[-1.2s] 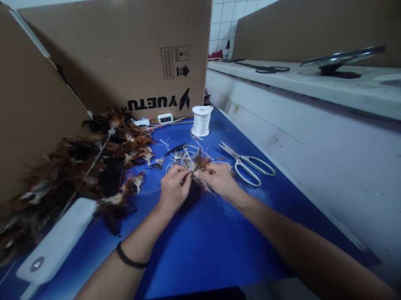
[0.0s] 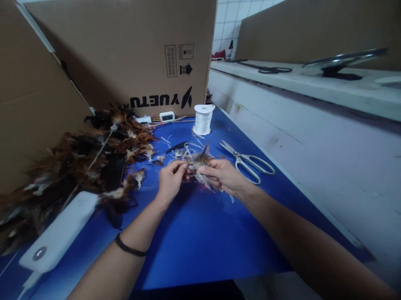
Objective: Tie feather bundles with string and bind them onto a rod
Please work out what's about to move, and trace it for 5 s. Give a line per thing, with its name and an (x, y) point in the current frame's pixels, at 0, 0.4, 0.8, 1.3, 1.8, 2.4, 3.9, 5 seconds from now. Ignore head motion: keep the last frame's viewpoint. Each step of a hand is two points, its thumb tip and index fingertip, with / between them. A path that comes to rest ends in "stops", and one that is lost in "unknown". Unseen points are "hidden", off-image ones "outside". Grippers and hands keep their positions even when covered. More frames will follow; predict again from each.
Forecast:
small brown and white feather bundle: (200, 162) (206, 157) (202, 164) (200, 165) (200, 165) (196, 169) (201, 175) (204, 180)
left hand: (188, 165)/(190, 166) (186, 162)/(189, 167) (198, 171)/(197, 176) (196, 168)/(192, 172) (195, 173)/(195, 174) (193, 172)/(193, 174) (198, 174)/(197, 176) (209, 185)/(204, 187)
right hand: (199, 168)/(207, 173) (205, 164)/(213, 168) (199, 169)/(209, 175) (197, 170)/(203, 174) (198, 167)/(199, 171) (199, 174)/(198, 178) (202, 174)/(205, 178) (207, 176)/(207, 181)

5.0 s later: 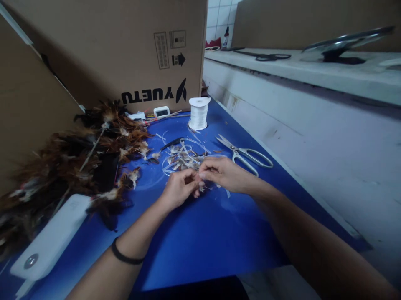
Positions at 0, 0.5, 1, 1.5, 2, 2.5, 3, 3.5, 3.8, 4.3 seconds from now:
left hand: (205, 182)/(200, 184) (201, 177)/(198, 178) (201, 176)/(198, 178) (197, 176)/(193, 175) (196, 176)/(191, 174) (192, 174)/(190, 174) (195, 174)/(190, 172) (193, 173)/(189, 171) stops
right hand: (202, 174)/(203, 179) (208, 173)/(203, 175) (204, 175)/(203, 179) (201, 177)/(200, 180) (202, 170)/(197, 168) (199, 172)/(197, 171) stops

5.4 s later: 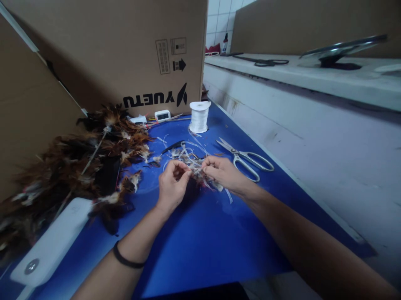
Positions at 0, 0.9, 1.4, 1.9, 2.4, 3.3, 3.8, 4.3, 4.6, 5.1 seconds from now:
silver scissors: (242, 157) (242, 157) (242, 157) (242, 157) (241, 159) (248, 149) (211, 181) (202, 200) (202, 195) (203, 195)
small brown and white feather bundle: (195, 169) (197, 170) (192, 166) (184, 162) (173, 155) (160, 158) (157, 159) (154, 158) (162, 157) (164, 157)
left hand: (191, 172)/(185, 169) (196, 180)/(195, 165) (191, 167)/(201, 178) (191, 170)/(191, 171) (180, 163)/(178, 166) (170, 160)/(169, 163) (166, 160)/(167, 162) (164, 158)/(165, 161) (171, 161)/(172, 163) (174, 163)/(176, 164)
right hand: (204, 171)/(204, 172) (203, 167)/(204, 170) (203, 167)/(202, 169) (206, 168)/(204, 165) (239, 158)/(237, 157) (245, 151)/(255, 143) (207, 180)/(202, 180) (197, 189)/(192, 201) (199, 182)/(193, 196) (198, 186)/(193, 197)

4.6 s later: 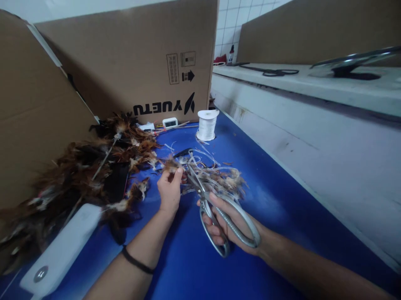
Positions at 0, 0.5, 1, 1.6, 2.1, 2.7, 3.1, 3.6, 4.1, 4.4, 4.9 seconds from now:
silver scissors: (214, 208) (215, 208) (226, 183) (241, 173) (242, 173) (241, 173) (248, 173) stops
small brown and white feather bundle: (172, 166) (174, 166) (173, 165) (175, 162) (184, 164) hidden hidden hidden hidden hidden hidden
heap of string and feather scraps: (214, 178) (214, 178) (214, 178) (214, 178) (214, 178) (214, 178) (203, 179) (208, 186) (203, 186) (206, 186) (202, 182)
left hand: (180, 170)/(181, 171) (184, 172)/(185, 173) (182, 170)/(181, 171) (178, 170)/(174, 170) (186, 174)/(185, 178) (164, 165)/(166, 166) (187, 175)/(185, 167) (203, 188)/(204, 175) (185, 172)/(175, 162) (196, 168)/(193, 157) (193, 153)/(186, 146)
right hand: (211, 194)/(203, 208) (210, 197)/(203, 209) (219, 187)/(222, 176) (240, 176)/(246, 167) (242, 171)/(250, 168) (241, 170)/(244, 165) (216, 186)/(214, 173) (214, 189)/(208, 181) (216, 187)/(211, 178) (218, 185)/(212, 178) (217, 182)/(212, 175)

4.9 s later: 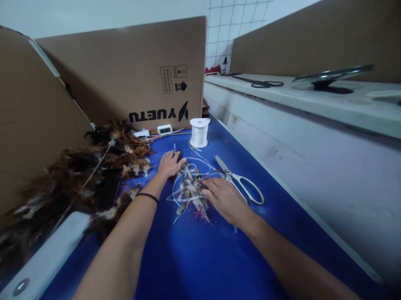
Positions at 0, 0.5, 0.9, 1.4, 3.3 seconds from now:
heap of string and feather scraps: (192, 189) (201, 194) (198, 190) (202, 173) (186, 173)
left hand: (186, 160)/(179, 153) (197, 178)/(199, 165) (248, 269)/(256, 240) (210, 188)/(216, 179) (256, 179)/(247, 157)
right hand: (206, 190)/(202, 182) (218, 179)/(216, 173) (232, 179)/(234, 174) (238, 175)/(242, 173) (277, 162)/(237, 151)

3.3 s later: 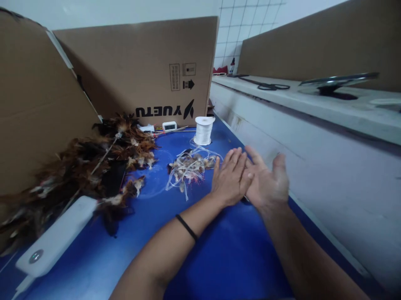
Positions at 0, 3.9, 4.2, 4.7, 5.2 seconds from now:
left hand: (257, 174)/(250, 153) (250, 196)/(254, 197) stops

